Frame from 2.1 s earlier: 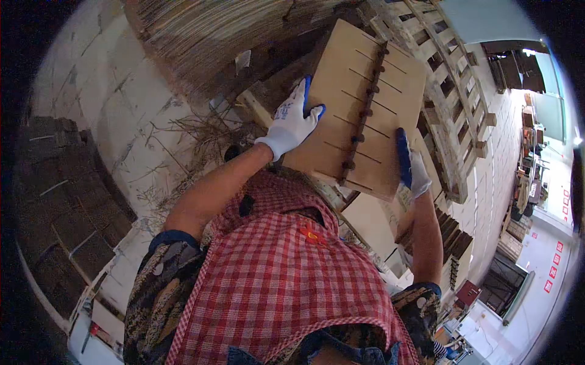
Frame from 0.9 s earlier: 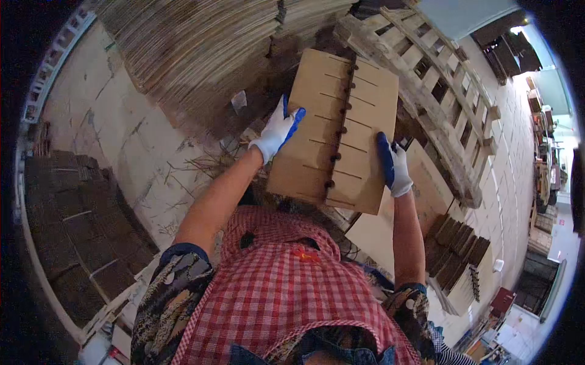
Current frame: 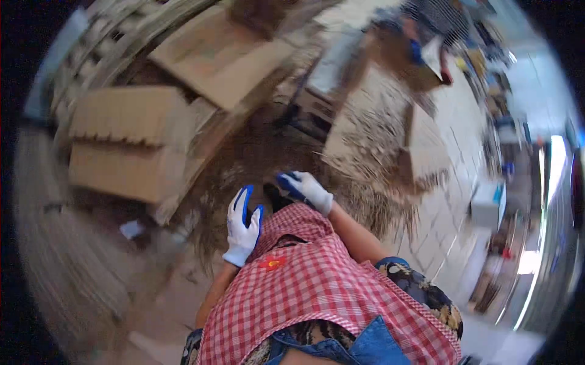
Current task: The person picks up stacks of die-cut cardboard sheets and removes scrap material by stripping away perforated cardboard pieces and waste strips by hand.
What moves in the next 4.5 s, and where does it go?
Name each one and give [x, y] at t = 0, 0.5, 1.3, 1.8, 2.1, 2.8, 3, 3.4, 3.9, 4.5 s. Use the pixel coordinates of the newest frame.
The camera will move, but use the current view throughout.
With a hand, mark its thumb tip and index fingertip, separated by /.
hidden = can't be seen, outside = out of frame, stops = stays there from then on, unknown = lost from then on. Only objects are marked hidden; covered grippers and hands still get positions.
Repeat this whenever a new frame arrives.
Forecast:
narrow bundle of notched cardboard dividers: [425, 146] [425, 146] [442, 171] [450, 198] [459, 223] [452, 229] [449, 228] [445, 230] [448, 237] [451, 232]
left hand: [259, 208]/[249, 188] [389, 183]/[390, 169] [435, 172]/[433, 159] [468, 187]/[477, 177] [445, 192]/[450, 180] [464, 201]/[464, 200] [470, 221]/[469, 218] [468, 210]/[465, 207] [480, 185]/[478, 183] [458, 230]/[457, 225]
right hand: [284, 175]/[283, 176] [403, 196]/[395, 193] [461, 188]/[472, 181] [449, 213]/[455, 204] [467, 230]/[463, 224] [462, 239]/[458, 229] [454, 241]/[450, 233] [452, 241]/[449, 234] [456, 247]/[454, 239] [459, 242]/[456, 232]

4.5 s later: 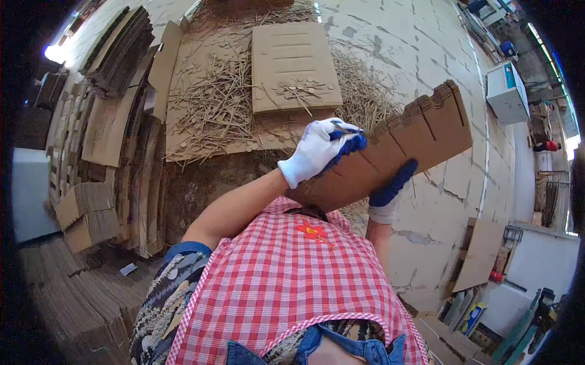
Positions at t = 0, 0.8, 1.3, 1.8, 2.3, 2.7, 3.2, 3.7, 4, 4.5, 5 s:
narrow bundle of notched cardboard dividers: [388, 151] [398, 151] [398, 151] [399, 151] [411, 157] [405, 156] [409, 165] [412, 163] [410, 168] [410, 158] [396, 153]
left hand: [358, 143]/[360, 134] [349, 153]/[348, 132] [314, 124]/[319, 99] [324, 114]/[330, 115] [317, 126]/[308, 83] [328, 151]/[331, 150] [311, 121]/[314, 116] [324, 167]/[329, 161] [322, 159]/[325, 158] [319, 170]/[328, 168] [310, 155]/[317, 151]
right hand: [411, 163]/[401, 144] [424, 169]/[414, 147] unknown

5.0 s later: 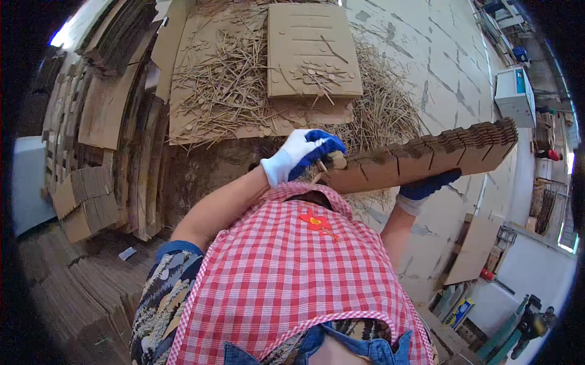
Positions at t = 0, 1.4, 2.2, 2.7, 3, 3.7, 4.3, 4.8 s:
narrow bundle of notched cardboard dividers: [420, 158] hidden [381, 39] [299, 55] [301, 49] [314, 67] [309, 64] [158, 95]
left hand: [334, 151]/[341, 147] [228, 62]/[237, 67] [237, 60]/[247, 52] [217, 60]/[212, 49] [242, 40]/[237, 32] [302, 45]/[299, 16] [279, 55]/[281, 36] [154, 132]/[158, 123]

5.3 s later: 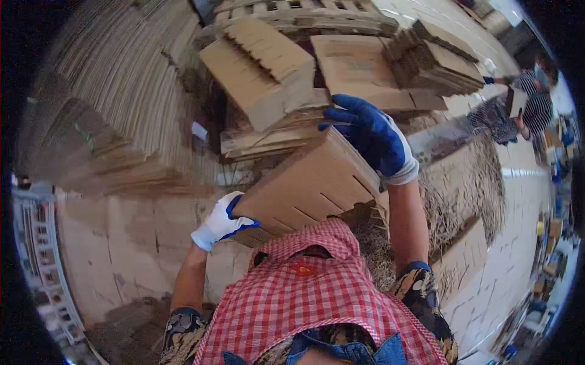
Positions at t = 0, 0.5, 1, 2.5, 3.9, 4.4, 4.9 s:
narrow bundle of notched cardboard dividers: [306, 190] [192, 101] [222, 59] [230, 65] [241, 55] stops
left hand: [251, 222]/[241, 195] [192, 127]/[199, 122] [217, 68]/[224, 70] [219, 74]/[220, 82] [232, 163]/[241, 160] [321, 201]/[324, 205] [436, 236]/[434, 230]
right hand: [370, 111]/[341, 99] [334, 53]/[329, 55] [283, 51]/[281, 47] [280, 48]/[279, 46] [344, 141]/[338, 154] [391, 213]/[383, 212] [465, 292]/[465, 287]

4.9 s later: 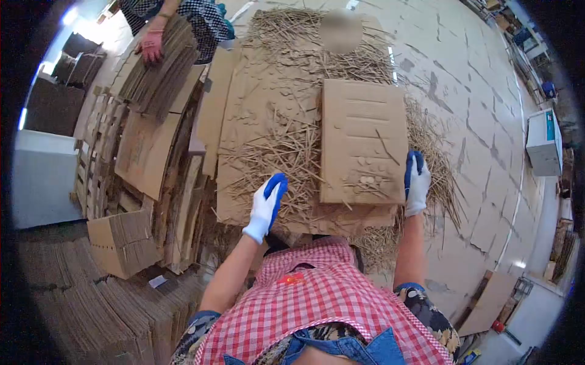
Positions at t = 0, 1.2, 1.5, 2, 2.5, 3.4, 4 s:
stack of die-cut cardboard sheets: [364, 141] [365, 138] [371, 143] [380, 153] [380, 77] [365, 100] [368, 114]
left hand: [279, 184]/[280, 175] [341, 138]/[319, 126] [352, 133]/[326, 127] [355, 129]/[331, 127] [343, 90]/[329, 63] [319, 120]/[314, 84] [373, 101]/[372, 41]
right hand: [414, 156]/[410, 150] [399, 144]/[394, 148] [405, 147]/[400, 151] [421, 154]/[410, 157] [420, 117]/[416, 108] [413, 94]/[429, 47] [406, 93]/[421, 62]

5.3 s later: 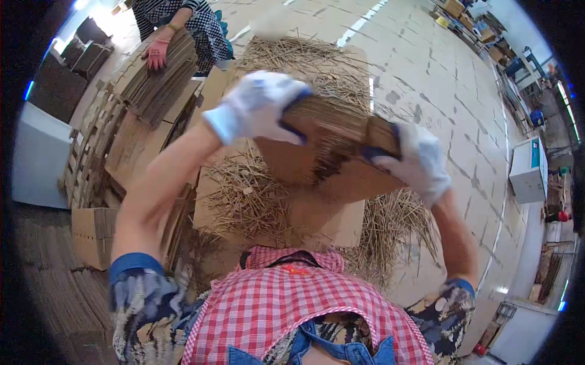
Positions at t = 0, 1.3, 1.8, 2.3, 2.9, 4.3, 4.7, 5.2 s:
stack of die-cut cardboard sheets: [327, 151] [339, 142] [334, 142] [313, 140] [337, 123] [220, 176] [224, 176] [271, 190]
narrow bundle of cardboard dividers with waste strips: hidden hidden hidden hidden hidden [362, 216] [365, 219] [387, 212]
left hand: [300, 137]/[307, 88] [282, 121]/[288, 73] [281, 129]/[286, 81] [247, 165]/[204, 103] [283, 140]/[274, 125] [189, 168]/[196, 158] [194, 165]/[204, 157] [251, 163]/[262, 159]
right hand: [379, 161]/[397, 124] [351, 245]/[383, 219] [364, 188]/[377, 174] [358, 189]/[364, 176] [387, 162]/[389, 155] [385, 211]/[370, 194] [388, 212]/[373, 195] [395, 210]/[388, 202]

